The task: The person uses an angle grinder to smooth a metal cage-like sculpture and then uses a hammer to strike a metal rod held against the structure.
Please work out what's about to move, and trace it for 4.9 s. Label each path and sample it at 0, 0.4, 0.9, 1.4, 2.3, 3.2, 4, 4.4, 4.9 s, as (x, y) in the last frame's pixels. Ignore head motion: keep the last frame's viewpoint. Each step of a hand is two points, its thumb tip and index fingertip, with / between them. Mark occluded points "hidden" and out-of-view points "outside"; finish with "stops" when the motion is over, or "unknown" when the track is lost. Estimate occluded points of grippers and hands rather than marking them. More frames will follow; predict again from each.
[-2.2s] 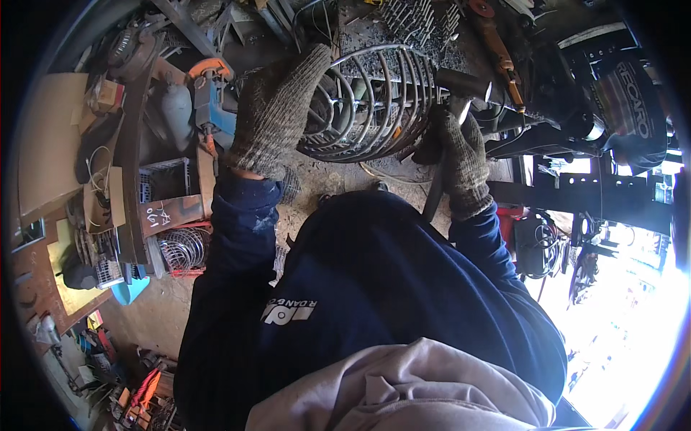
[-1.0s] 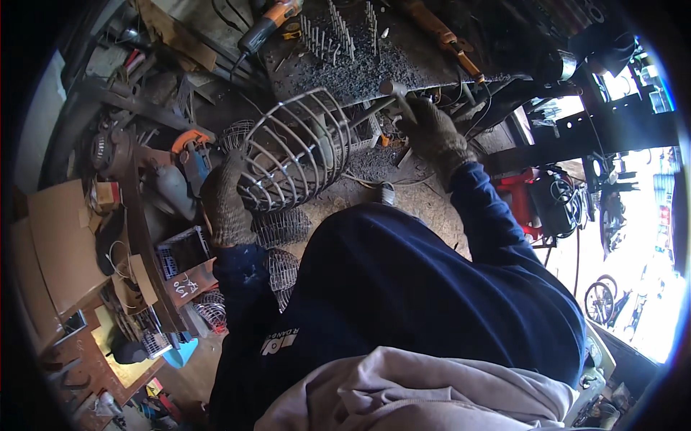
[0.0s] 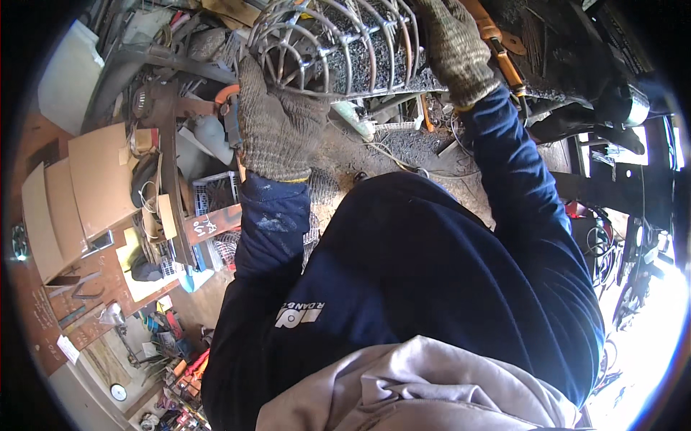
metal wire cage: (335, 43) (333, 43) (330, 44) (342, 29) (352, 34) (351, 42) stops
long orange angle grinder: (488, 32) (488, 32) (488, 32) (488, 32) (472, 16) (479, 16) (438, 112) (446, 132) (449, 126)
left hand: (247, 65)/(272, 51) (259, 71)/(288, 56) (282, 86)/(304, 73) (276, 42)/(295, 33) (291, 51)/(307, 50) (348, 122)/(349, 112) (431, 186)/(444, 138) (433, 198)/(441, 161) (452, 188)/(456, 152)
right hand: (426, 19)/outside (411, 1)/outside (381, 14)/(389, 7) (404, 10)/(411, 14) (474, 38)/(490, 32) (486, 57)/(482, 56) (398, 210)/(415, 188) (401, 212)/(416, 198) (417, 209)/(433, 189)

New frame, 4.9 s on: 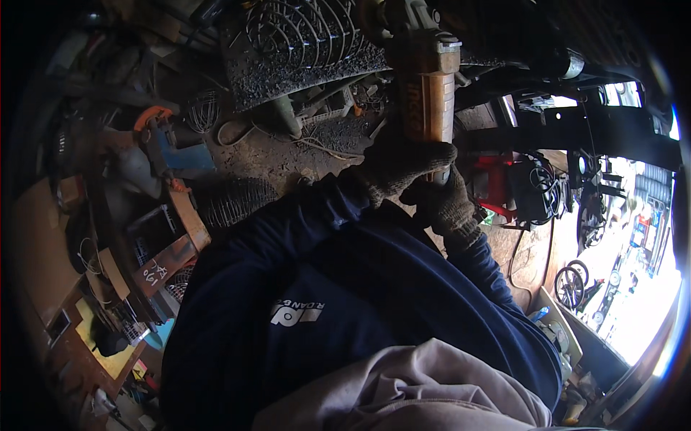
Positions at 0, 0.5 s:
long orange angle grinder: (425, 99) (440, 104)
left hand: (450, 155)/(442, 121) (464, 164)/(447, 109)
right hand: (409, 184)/(416, 162) (450, 145)/(456, 94)

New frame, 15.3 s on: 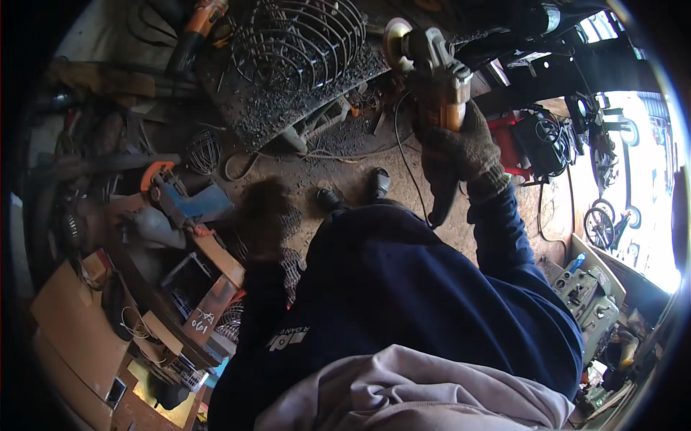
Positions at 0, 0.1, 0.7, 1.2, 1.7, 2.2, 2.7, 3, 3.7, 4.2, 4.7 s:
metal wire cage: (299, 43) (299, 43) (299, 43) (299, 43) (299, 43) (299, 43) (299, 43) (299, 43) (310, 46) (302, 48) outside
metal-handled hammer: hidden hidden (398, 41) (398, 41) (398, 41) (398, 41) (398, 41) (398, 41) (395, 44) (406, 50) (437, 88)
long orange angle grinder: (441, 102) (439, 85) (436, 37) (418, 8) (407, 20) (382, 10) (376, 7) (382, 2) (428, 20) stops
left hand: (273, 191)/(272, 181) (352, 201)/(345, 179) (464, 136)/(437, 113) (470, 78)/(454, 77) (463, 96)/(435, 88) (385, 145)/(364, 146) (378, 131)/(351, 119) (371, 141)/(351, 134) (354, 17)/outside (357, 26)/(341, 5) outside
right hand: (424, 131)/(433, 94) (421, 110)/(430, 79) (450, 34)/(429, 16) (418, 10)/(421, 1) (397, 14)/(391, 0) (383, 18)/(377, 11) (378, 16)/(383, 6) (390, 15)/outside (404, 52)/(407, 40) (411, 66)/(421, 63) (424, 103)/(422, 101)

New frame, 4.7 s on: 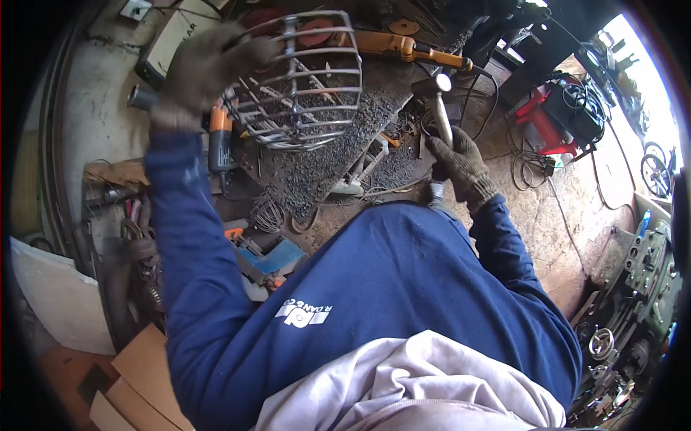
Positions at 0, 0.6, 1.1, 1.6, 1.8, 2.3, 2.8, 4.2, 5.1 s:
metal wire cage: (294, 82) (381, 142) (440, 181) (389, 209) (385, 211) (385, 216) (383, 195) (382, 205) (396, 211)
metal-handled hammer: (441, 116) (495, 102) (475, 125) (499, 140) (473, 169) (449, 209) (439, 211) (451, 204) (514, 187)
left hand: (268, 47)/(253, 55) (313, 172)/(299, 156) (467, 189)/(431, 159) (375, 230)/(361, 229) (354, 241)/(351, 226) (373, 241)/(361, 233) (393, 237)/(368, 226) (391, 227)/(379, 227) (398, 231)/(383, 238)
right hand: (432, 138)/(433, 133) (492, 129)/(466, 108) (481, 170)/(462, 148) (477, 177)/(463, 138) (472, 205)/(454, 171) (438, 232)/(427, 201) (435, 236)/(424, 202) (452, 225)/(440, 204) (494, 221)/(468, 191)

